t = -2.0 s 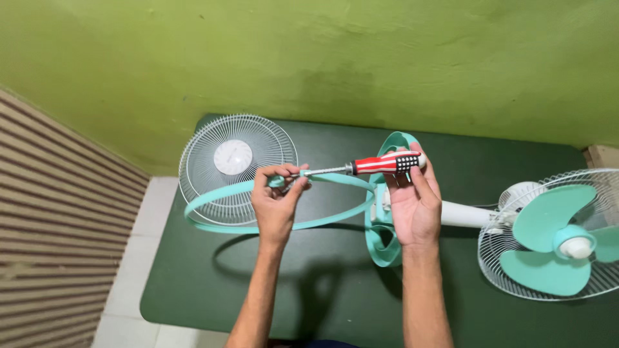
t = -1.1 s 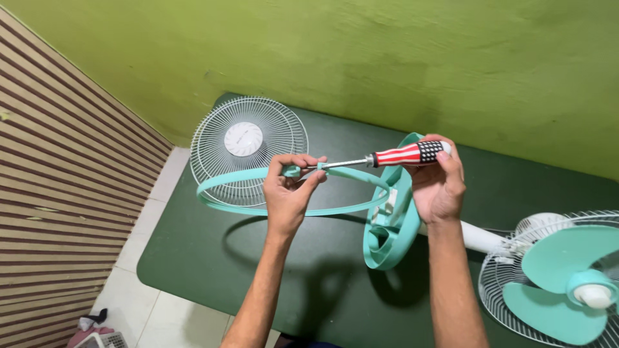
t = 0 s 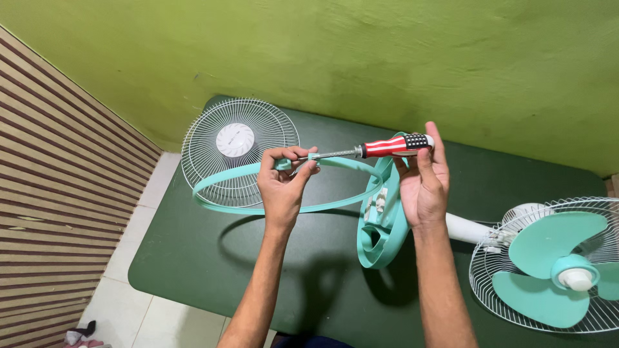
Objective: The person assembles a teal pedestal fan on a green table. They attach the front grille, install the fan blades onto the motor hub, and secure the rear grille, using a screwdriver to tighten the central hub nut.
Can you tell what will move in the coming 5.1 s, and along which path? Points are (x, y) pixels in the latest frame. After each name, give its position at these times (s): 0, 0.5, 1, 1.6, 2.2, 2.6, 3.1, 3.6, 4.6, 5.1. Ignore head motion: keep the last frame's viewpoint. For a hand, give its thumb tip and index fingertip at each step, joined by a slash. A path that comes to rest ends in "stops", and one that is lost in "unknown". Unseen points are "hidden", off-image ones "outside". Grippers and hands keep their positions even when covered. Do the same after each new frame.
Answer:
flag-patterned screwdriver: (379, 149) (384, 159) (373, 167) (269, 156) (235, 165) (273, 132) (244, 136) (279, 183) (246, 177) (181, 146)
teal plastic rim ring: (288, 186) (289, 188) (285, 188) (258, 185) (245, 190) (223, 167) (139, 130) (127, 133) (199, 152) (220, 170)
small metal screw: (301, 159) (311, 163) (311, 163) (263, 160) (255, 174) (207, 143) (125, 90) hidden hidden hidden
left hand: (311, 164)/(295, 156) (321, 167)/(305, 159) (321, 168)/(304, 160) (274, 165)/(256, 157) (266, 180)/(249, 165) (208, 137)/(184, 126) (146, 101)/(112, 79) (179, 131)/(173, 116) (246, 193)/(254, 182) (274, 218)/(284, 207)
right hand: (426, 151)/(430, 123) (439, 152)/(434, 132) (441, 154)/(434, 134) (384, 158)/(396, 140) (368, 176)/(382, 162) (395, 155)/(399, 153) (336, 161)/(352, 167) (323, 205)/(334, 213) (303, 205)/(308, 202) (285, 175)/(282, 172)

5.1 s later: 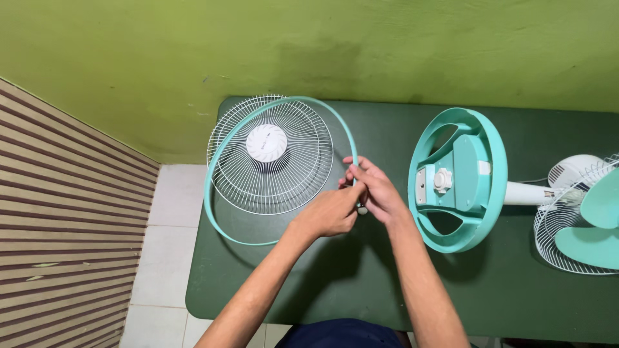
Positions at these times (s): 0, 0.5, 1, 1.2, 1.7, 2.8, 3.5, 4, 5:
teal plastic rim ring: (280, 171) (304, 146) (283, 211) (283, 202) (281, 184) (270, 193) (291, 112) (287, 139) (279, 151)
small metal screw: hidden (336, 194) (337, 180) (337, 175) (334, 171) hidden hidden hidden hidden
left hand: (351, 210)/(358, 197) (341, 202)/(343, 162) (341, 191)/(331, 149) (345, 194)/(340, 164) (334, 179)/(329, 168) (326, 157)/(326, 158) (302, 210)/(315, 205) (264, 205)/(274, 202) (253, 219)/(268, 208)
right hand: (353, 164)/(344, 160) (369, 155)/(365, 152) (337, 181)/(333, 174) (345, 172)/(339, 170) (340, 174)/(339, 169) (327, 196)/(331, 189) (385, 158)/(378, 160) (357, 172)/(353, 175) (337, 195)/(337, 197)

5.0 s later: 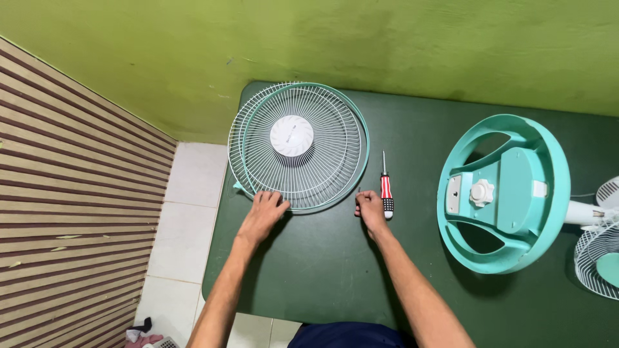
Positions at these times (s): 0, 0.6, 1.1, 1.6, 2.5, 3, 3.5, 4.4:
teal plastic rim ring: (305, 147) (306, 149) (303, 150) (294, 146) (289, 146) stops
left hand: (270, 214)/(286, 204) (276, 221)/(288, 209) (275, 219)/(277, 204) (264, 206)/(253, 188) (256, 194)/(238, 178) (269, 188)/(251, 170) (395, 187)/(403, 158) outside
right hand: (358, 194)/(357, 196) (355, 197)/(360, 197) (353, 200)/(361, 200) (346, 196)/(361, 198) (349, 191)/(359, 192) (365, 187)/(367, 187) (430, 173)/(423, 171) outside

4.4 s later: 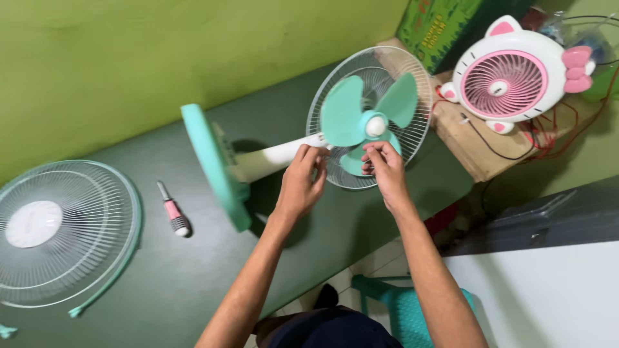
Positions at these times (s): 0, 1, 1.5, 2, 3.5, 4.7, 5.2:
teal three-blade propeller: (368, 124) (360, 148) (354, 148) (347, 141) (355, 139) stops
white hub nut: (375, 126) (371, 152) (365, 152) (356, 146) (362, 146) stops
left hand: (325, 166)/(326, 155) (350, 143)/(345, 137) (345, 144)/(339, 144) (347, 157)/(342, 149) (317, 143)/(310, 137) stops
right hand: (370, 149)/(365, 150) (366, 140)/(381, 120) (366, 142)/(376, 117) (372, 141)/(381, 125) (368, 141)/(382, 137) (367, 134)/(377, 145) (366, 138)/(382, 137)

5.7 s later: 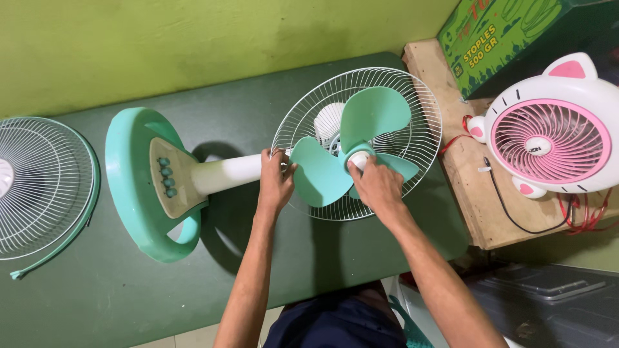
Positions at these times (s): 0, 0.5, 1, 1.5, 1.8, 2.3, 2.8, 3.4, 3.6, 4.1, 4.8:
right hand: (350, 163)/(370, 165) (351, 162)/(365, 175) (376, 157)/(358, 181) (353, 169)/(361, 153) (356, 157)/(370, 161) (354, 160)/(370, 161) (354, 166)/(369, 153) (384, 164)/(380, 161) (384, 168)/(376, 159) (381, 165)/(377, 161) (374, 164)/(369, 154)

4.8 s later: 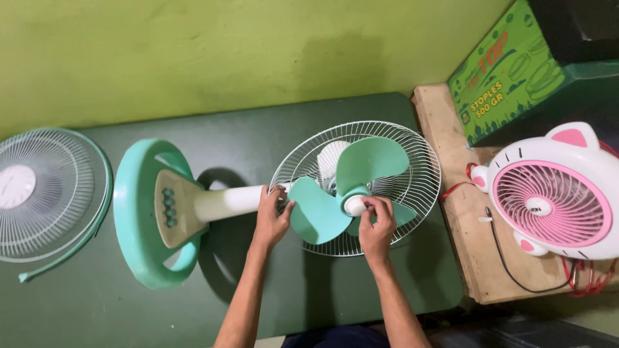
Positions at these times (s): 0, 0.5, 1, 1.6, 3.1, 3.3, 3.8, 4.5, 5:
right hand: (369, 210)/(364, 200) (370, 209)/(367, 200) (373, 207)/(371, 201) (370, 213)/(368, 201) (373, 215)/(373, 204) (366, 215)/(365, 203) (368, 218)/(368, 206) (345, 213)/(360, 200) (347, 215)/(361, 200)

